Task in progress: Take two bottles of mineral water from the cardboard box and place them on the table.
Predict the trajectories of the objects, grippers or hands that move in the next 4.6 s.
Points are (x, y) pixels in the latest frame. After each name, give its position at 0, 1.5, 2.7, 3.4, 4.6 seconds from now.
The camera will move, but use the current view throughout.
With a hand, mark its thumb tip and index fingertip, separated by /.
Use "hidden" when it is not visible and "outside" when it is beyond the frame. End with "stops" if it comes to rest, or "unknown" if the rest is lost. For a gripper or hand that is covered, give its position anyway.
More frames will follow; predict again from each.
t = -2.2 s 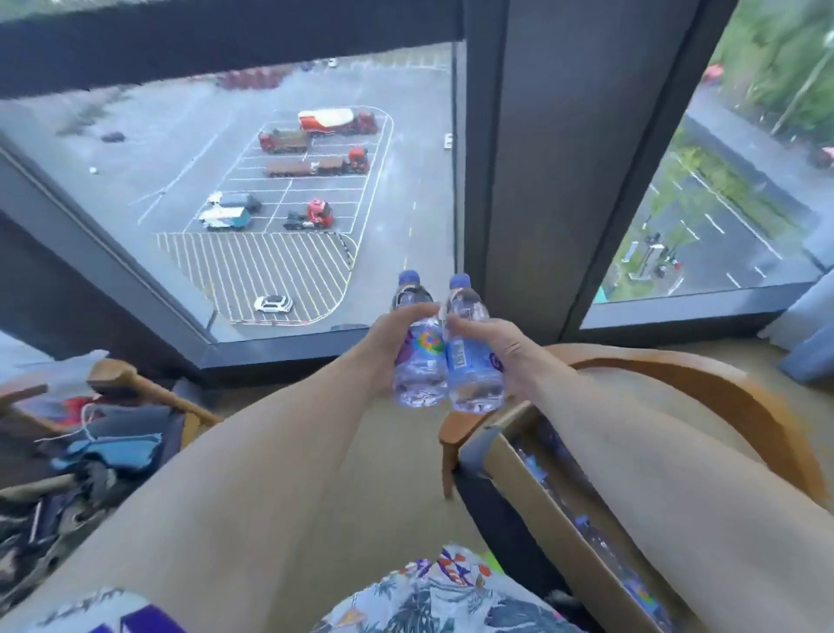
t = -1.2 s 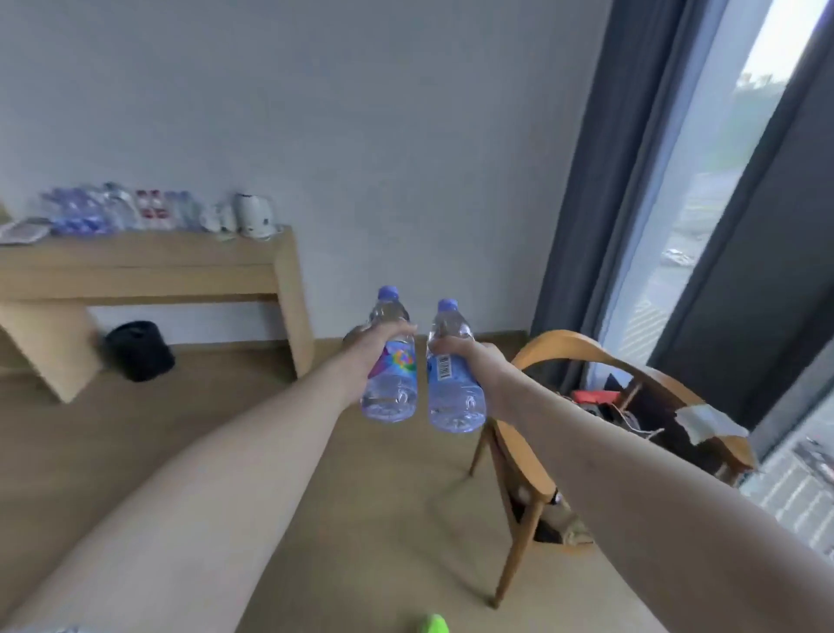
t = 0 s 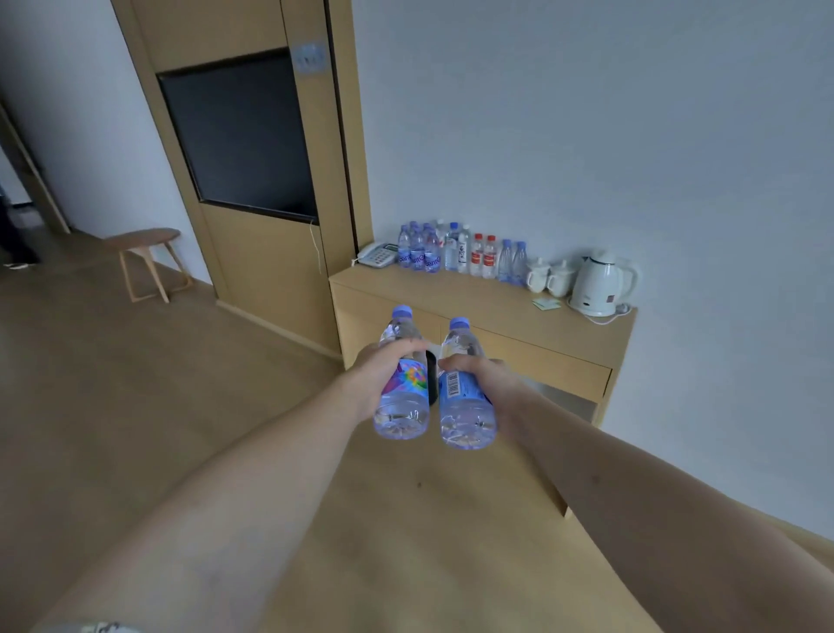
clear water bottle with blue label: (403, 376) (419, 250) (444, 247) (446, 251) (438, 234)
clear water bottle with blue label: (465, 386) (442, 251) (459, 248) (460, 251) (448, 242)
left hand: (435, 348)/(422, 360) (426, 227)/(430, 244) (454, 241)/(449, 239) (458, 242)/(448, 240) (459, 230)/(460, 225)
right hand: (440, 368)/(453, 374) (445, 233)/(440, 249) (453, 244)/(466, 243) (454, 247)/(468, 247) (457, 240)/(477, 235)

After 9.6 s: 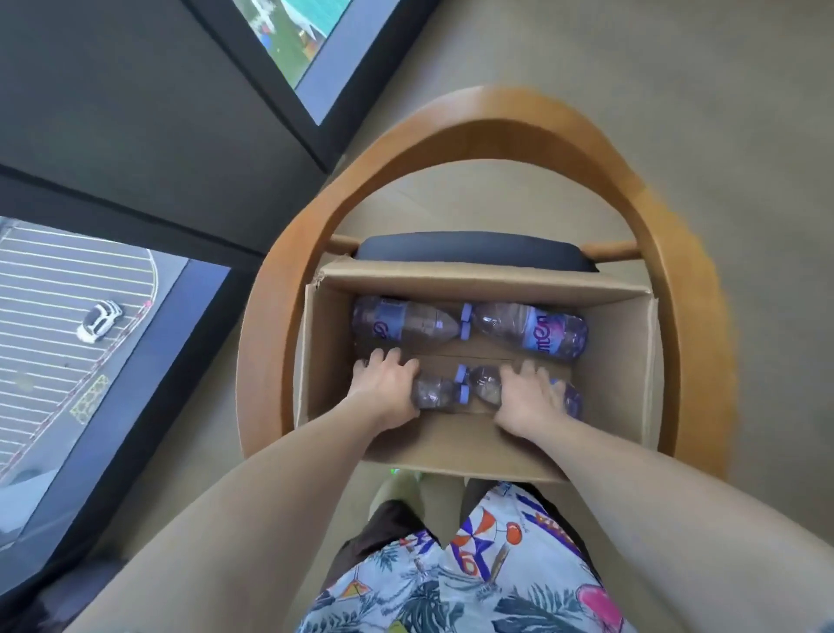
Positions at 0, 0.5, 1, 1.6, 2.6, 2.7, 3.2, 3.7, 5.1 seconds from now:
clear water bottle with blue label: (414, 390) (408, 387) (404, 393) (362, 382) hidden hidden hidden hidden hidden
clear water bottle with blue label: (521, 390) (522, 386) (525, 387) (518, 367) hidden hidden hidden hidden hidden
left hand: (417, 412)/(410, 367) (409, 402)/(422, 370) (408, 416)/(415, 381) (394, 382)/(400, 374) unknown
right hand: (501, 413)/(505, 377) (514, 400)/(510, 365) (506, 406)/(512, 368) (467, 363)/(520, 324) unknown

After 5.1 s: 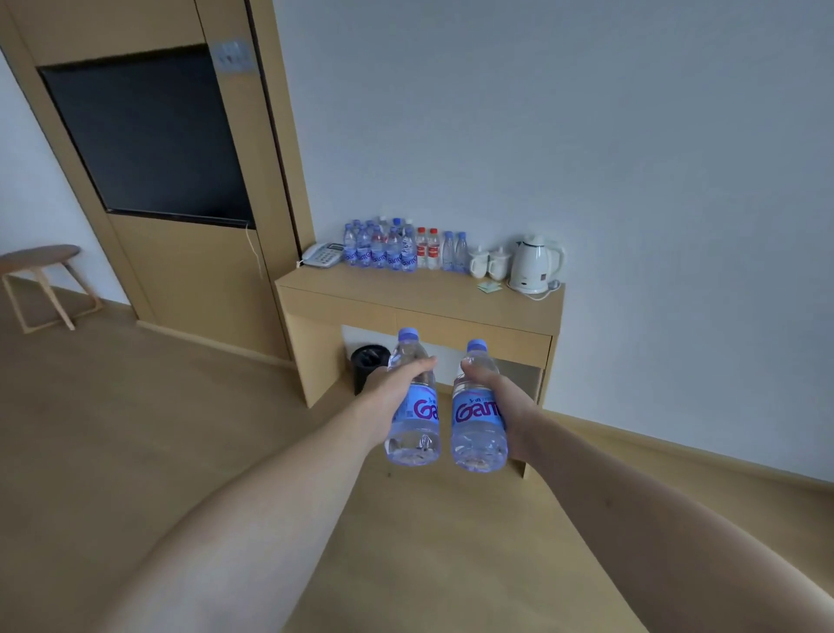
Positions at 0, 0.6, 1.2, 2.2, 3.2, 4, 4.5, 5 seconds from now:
clear water bottle with blue label: (412, 401) (388, 283) (401, 236) (411, 236) (419, 234) (415, 232) (417, 230) hidden
clear water bottle with blue label: (478, 409) (434, 297) (429, 240) (430, 245) (435, 245) (433, 240) (433, 240) hidden
left hand: (444, 364)/(429, 381) (412, 267)/(407, 285) (412, 220)/(411, 235) (423, 240)/(423, 235) (418, 239)/(423, 234) (431, 233)/(433, 226) (479, 240)/(489, 227) (561, 294)/(588, 276)
right hand: (457, 370)/(458, 393) (424, 275)/(429, 292) (423, 215)/(424, 233) (423, 247)/(437, 242) (440, 248)/(440, 240) (437, 242)/(448, 233) (477, 251)/(499, 238) (556, 305)/(597, 296)

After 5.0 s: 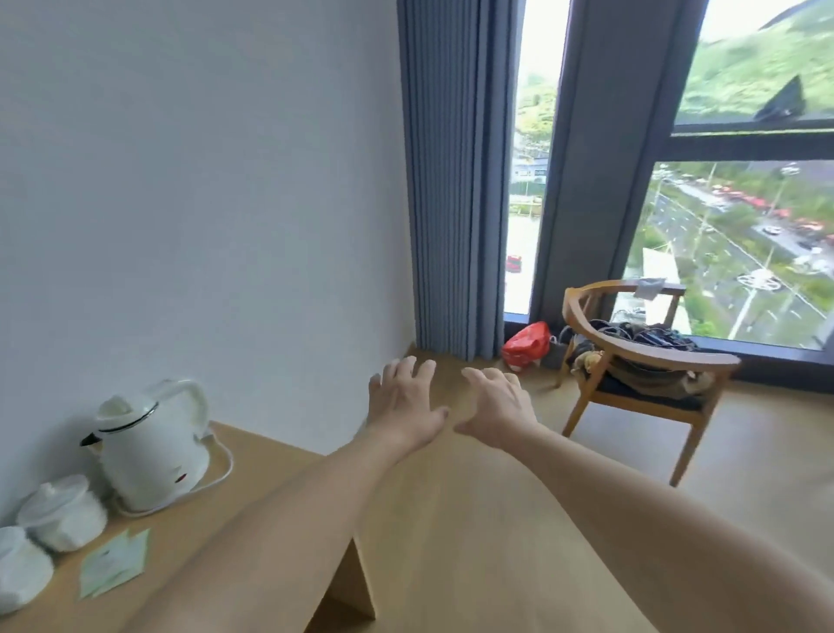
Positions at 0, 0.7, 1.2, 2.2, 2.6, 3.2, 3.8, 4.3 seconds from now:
left hand: (449, 406)/(428, 360) outside outside outside outside outside outside outside
right hand: (449, 424)/(464, 369) outside outside outside outside outside outside outside

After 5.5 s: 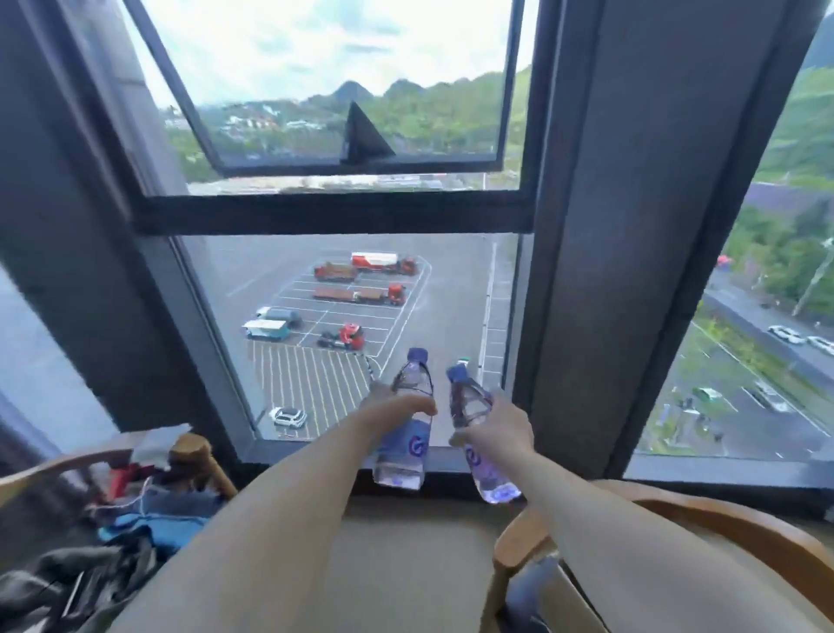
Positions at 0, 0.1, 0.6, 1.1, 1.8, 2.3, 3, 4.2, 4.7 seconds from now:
clear water bottle with blue label: (407, 423) (335, 419) outside hidden hidden hidden hidden hidden hidden
clear water bottle with blue label: (482, 437) (418, 428) outside hidden hidden hidden hidden hidden hidden
left hand: (439, 413)/(402, 398) (368, 403)/(327, 392) outside unknown
right hand: (446, 439)/(477, 409) (377, 435)/(412, 398) outside unknown

